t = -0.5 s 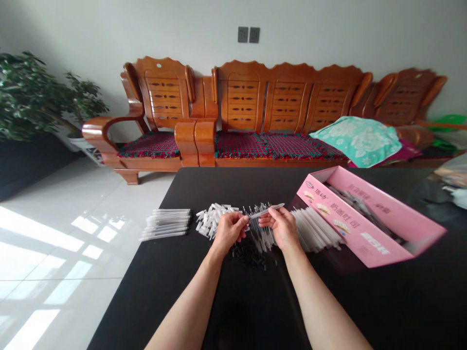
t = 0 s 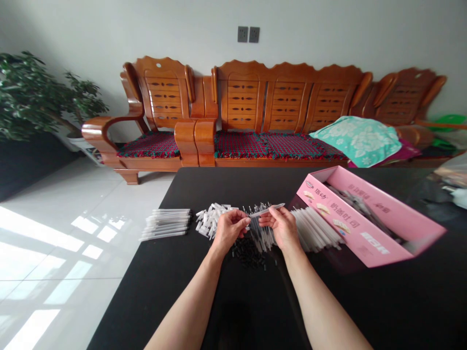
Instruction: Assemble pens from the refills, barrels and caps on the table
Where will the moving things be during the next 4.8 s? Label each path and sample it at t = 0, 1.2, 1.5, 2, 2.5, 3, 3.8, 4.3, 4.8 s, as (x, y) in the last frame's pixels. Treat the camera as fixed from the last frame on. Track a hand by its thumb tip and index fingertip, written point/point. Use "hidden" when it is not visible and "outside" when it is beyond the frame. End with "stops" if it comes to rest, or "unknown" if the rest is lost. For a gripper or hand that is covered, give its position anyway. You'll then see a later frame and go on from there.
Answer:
translucent white pen barrel: (267, 210) (274, 204) (273, 208) (273, 212) (269, 212) (267, 214) (265, 211) (175, 215) (167, 219)
left hand: (251, 217)/(248, 220) (248, 215)/(246, 217) (246, 214)/(247, 215) (246, 215)/(245, 213) (248, 217)/(244, 217) (253, 220)/(251, 224) (250, 216)/(252, 217) (149, 209)/(154, 210) (143, 220)/(145, 220)
right hand: (270, 208)/(270, 210) (273, 208)/(270, 207) (273, 210)/(271, 211) (272, 212)/(272, 211) (268, 213)/(268, 211) (265, 214)/(263, 213) (267, 209)/(262, 212) (270, 207)/(265, 207) (281, 205)/(277, 204)

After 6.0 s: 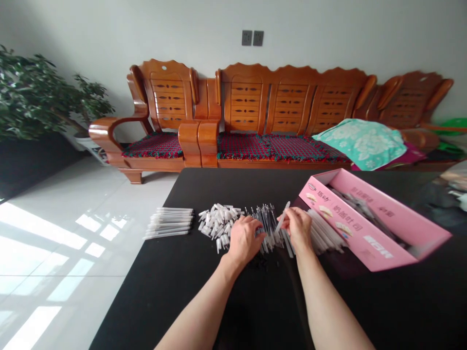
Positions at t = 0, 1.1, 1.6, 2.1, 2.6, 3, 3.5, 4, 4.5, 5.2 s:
translucent white pen barrel: (282, 218) (284, 213) (291, 208) (292, 207) (286, 208) (273, 215) (271, 219) (278, 213) (282, 212) (275, 212)
left hand: (265, 233)/(264, 229) (257, 229)/(255, 233) (249, 225)/(251, 226) (247, 226)/(251, 228) (249, 225)/(252, 227) (262, 227)/(257, 223) (268, 230)/(262, 228) (261, 228)/(261, 229) (283, 267)/(285, 265) (258, 221)/(256, 220)
right hand: (285, 208)/(286, 214) (289, 206)/(289, 209) (297, 206)/(299, 205) (299, 206)/(302, 206) (289, 207)/(292, 206) (278, 211)/(279, 210) (276, 213)/(275, 211) (284, 210)/(283, 208) (288, 211)/(287, 207) (281, 210)/(281, 209)

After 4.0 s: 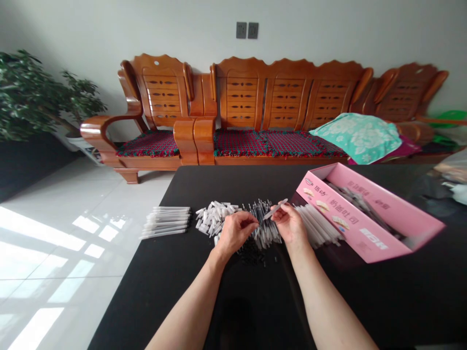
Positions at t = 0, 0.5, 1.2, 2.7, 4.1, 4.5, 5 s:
left hand: (259, 225)/(259, 225) (281, 262)/(283, 260) (255, 217)/(253, 217) (256, 218)/(252, 223) stops

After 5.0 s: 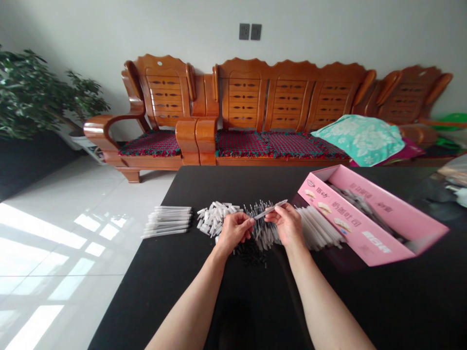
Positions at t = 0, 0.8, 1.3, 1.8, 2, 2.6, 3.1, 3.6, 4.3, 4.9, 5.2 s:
translucent white pen barrel: (271, 209) (270, 210) (281, 219) (282, 208) (283, 208) (271, 212) (269, 213) (270, 213) (192, 197) (170, 215) hidden
white pen cap: hidden hidden hidden hidden (243, 216) (245, 212) (249, 216) (252, 219) hidden hidden hidden
small black pen tip: (253, 219) (255, 221) (291, 230) hidden hidden hidden hidden hidden hidden hidden hidden
left hand: (257, 219)/(252, 226) (251, 213)/(250, 221) (244, 219)/(249, 216) (250, 224)/(251, 222) (250, 216)/(250, 217) (245, 210)/(243, 210) (253, 215)/(252, 215) (255, 218)/(255, 219) (170, 200)/(177, 197) (144, 217)/(151, 212) (144, 216)/(150, 211)
right hand: (275, 206)/(277, 208) (275, 208)/(277, 208) (276, 209)/(272, 206) (275, 209)/(274, 204) (274, 209)/(273, 206) (268, 211)/(264, 210) (268, 210)/(264, 211) (267, 210)/(264, 213) (270, 208)/(265, 207) (272, 207)/(267, 206) (294, 202)/(291, 201)

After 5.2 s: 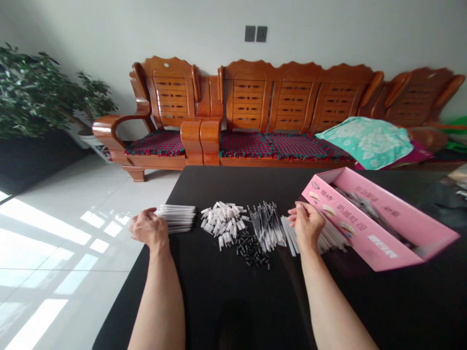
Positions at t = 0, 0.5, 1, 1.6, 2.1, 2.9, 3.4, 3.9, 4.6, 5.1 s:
translucent white pen barrel: hidden hidden hidden (281, 216) (298, 205) (274, 213) (280, 213) (282, 214) (287, 209) (277, 212)
left hand: (150, 214)/(156, 209) (228, 205)/(231, 205) (264, 237)/(261, 236) (254, 217)/(251, 222) (252, 222)/(251, 224) (266, 226)/(261, 219) (242, 208)/(241, 209) (247, 226)/(252, 224) (248, 221)/(248, 219) (256, 218)/(254, 217)
right hand: (298, 204)/(295, 202) (289, 227)/(287, 227) (285, 223)/(286, 226) (283, 212)/(281, 207) (302, 206)/(304, 202) (278, 211)/(277, 207) (283, 209)/(279, 206) (284, 209)/(280, 199) (282, 211)/(279, 204) (280, 209)/(283, 195)

